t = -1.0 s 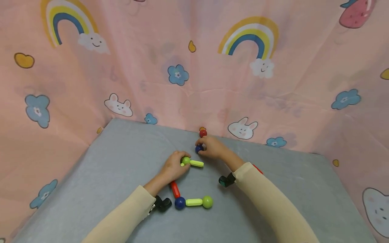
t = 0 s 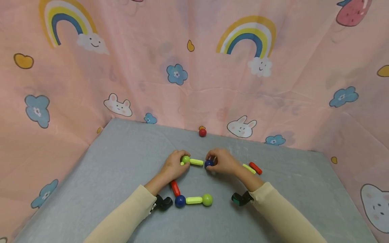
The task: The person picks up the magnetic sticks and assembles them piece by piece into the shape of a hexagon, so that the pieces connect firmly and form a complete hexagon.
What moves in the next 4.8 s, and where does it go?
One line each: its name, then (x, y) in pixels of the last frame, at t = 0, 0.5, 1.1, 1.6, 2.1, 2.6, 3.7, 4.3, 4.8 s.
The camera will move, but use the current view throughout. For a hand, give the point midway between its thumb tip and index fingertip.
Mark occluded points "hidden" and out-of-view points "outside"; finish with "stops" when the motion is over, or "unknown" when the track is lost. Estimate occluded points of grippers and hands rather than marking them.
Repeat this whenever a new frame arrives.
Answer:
magnetic stick and ball assembly: (176, 188) (175, 189) (175, 188) (173, 192) (181, 199) (184, 201) stops
blue magnetic ball: (209, 164) (208, 165) (207, 166) (202, 165) (198, 162) stops
lime green magnetic stick: (249, 169) (249, 169) (249, 169) (245, 167) (246, 167) (245, 167) (217, 165) (207, 163) (207, 164)
left hand: (195, 159) (195, 160) (195, 160) (189, 163) (186, 165) (185, 167) (201, 161) stops
right hand: (212, 164) (210, 165) (223, 164) (248, 164) (250, 167) (250, 168) (221, 166) (210, 163) (213, 162)

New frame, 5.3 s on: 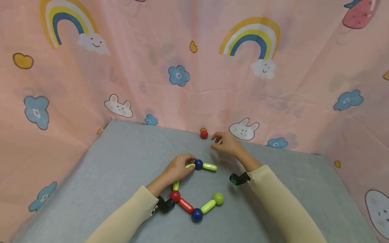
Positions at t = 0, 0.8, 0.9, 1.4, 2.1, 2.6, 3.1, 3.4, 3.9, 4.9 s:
red magnetic ball: (204, 135) (204, 135) (205, 135) (213, 147) (223, 164) (221, 170) stops
red magnetic stick: (258, 172) (258, 172) (258, 172) (258, 172) (258, 172) (258, 172) (258, 172) (258, 172) (256, 169) (235, 181)
left hand: (201, 163) (201, 163) (201, 163) (201, 163) (209, 162) (214, 166) stops
right hand: (217, 143) (208, 134) (209, 135) (217, 146) (226, 165) (225, 171) (225, 170) (232, 170) (255, 168) (239, 182)

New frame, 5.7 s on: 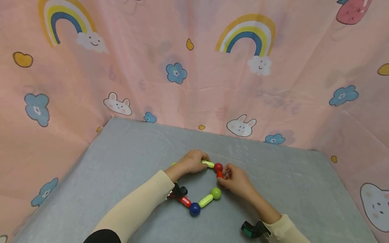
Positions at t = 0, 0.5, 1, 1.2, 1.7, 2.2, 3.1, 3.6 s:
magnetic stick and ball assembly: (185, 201) (183, 200) (183, 200) (183, 198) (186, 184) (186, 174) stops
blue magnetic ball: hidden (198, 161) (197, 161) (198, 161) (208, 155) (212, 153) stops
lime green magnetic stick: (208, 164) (207, 165) (207, 165) (208, 165) (216, 162) stops
red magnetic ball: (218, 167) (218, 170) (218, 170) (219, 170) (226, 171) stops
red magnetic stick: (219, 175) (217, 179) (216, 181) (216, 182) (221, 181) (221, 178) stops
left hand: (214, 164) (203, 159) (180, 174) (181, 173) (190, 159) (195, 153) (186, 157) (158, 127)
right hand: (226, 177) (223, 181) (223, 171) (222, 171) (227, 172) (229, 170) (235, 164) (284, 134)

